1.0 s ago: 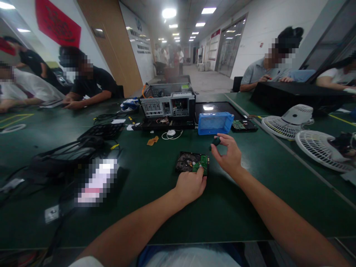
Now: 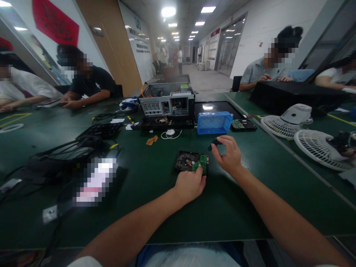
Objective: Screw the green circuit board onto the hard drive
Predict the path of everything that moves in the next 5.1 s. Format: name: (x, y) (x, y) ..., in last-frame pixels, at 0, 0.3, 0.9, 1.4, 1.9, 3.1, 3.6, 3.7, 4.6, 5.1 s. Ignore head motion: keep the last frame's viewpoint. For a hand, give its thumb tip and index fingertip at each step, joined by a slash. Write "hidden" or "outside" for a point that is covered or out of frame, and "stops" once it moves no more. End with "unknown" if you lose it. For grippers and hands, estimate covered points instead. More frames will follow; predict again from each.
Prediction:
green-handled screwdriver: (215, 143) (213, 143) (215, 144) (217, 142) (217, 141) (234, 146) (230, 148) (229, 148) (227, 142) (226, 145)
right hand: (214, 146)/(218, 139) (213, 148)/(216, 139) (213, 147)/(217, 137) (215, 146)/(220, 133) (215, 146)/(220, 133) (234, 145)/(232, 141) (232, 149)/(227, 145) (232, 149)/(227, 144) (231, 144)/(225, 138) (231, 145)/(226, 144)

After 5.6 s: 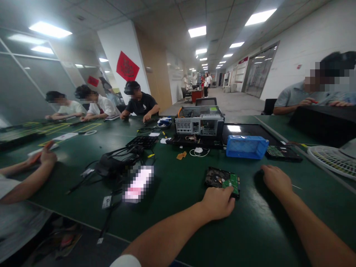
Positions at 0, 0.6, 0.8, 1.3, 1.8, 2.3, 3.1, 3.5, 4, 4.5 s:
green-handled screwdriver: (263, 171) (281, 175) (271, 174) (270, 175) (259, 176) (244, 181) (242, 182) (242, 182) (244, 184) (253, 173)
left hand: (235, 200)/(233, 189) (235, 200)/(234, 189) (236, 200)/(235, 189) (226, 184)/(227, 183) (228, 191)/(232, 183) (228, 193)/(231, 187) (227, 192)/(230, 188) (227, 192)/(230, 188) (231, 195)/(234, 189) (233, 195)/(235, 188)
right hand: (267, 173)/(260, 171) (281, 176)/(277, 172) (268, 174)/(267, 172) (267, 175)/(267, 175) (255, 179)/(256, 180) (239, 186)/(238, 185) (236, 186)/(236, 185) (237, 185)/(235, 184) (238, 186)/(237, 186) (247, 173)/(243, 171)

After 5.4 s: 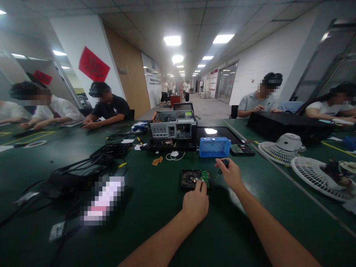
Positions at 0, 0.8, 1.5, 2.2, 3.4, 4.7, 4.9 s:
green-handled screwdriver: (224, 165) (217, 166) (214, 168) (214, 168) (212, 170) (213, 168) (214, 166)
right hand: (218, 160)/(219, 164) (223, 157)/(216, 160) (219, 159)/(212, 162) (218, 160)/(211, 163) (215, 162)/(209, 165) (218, 161)/(212, 163) (222, 157)/(212, 161)

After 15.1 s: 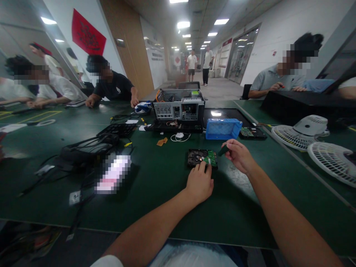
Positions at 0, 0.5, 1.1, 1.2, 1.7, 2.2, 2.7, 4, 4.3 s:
right hand: (227, 145)/(228, 146) (228, 146)/(222, 148) (227, 144)/(220, 144) (227, 144)/(220, 144) (228, 145)/(225, 143) (231, 144)/(225, 147) (227, 144)/(220, 145) stops

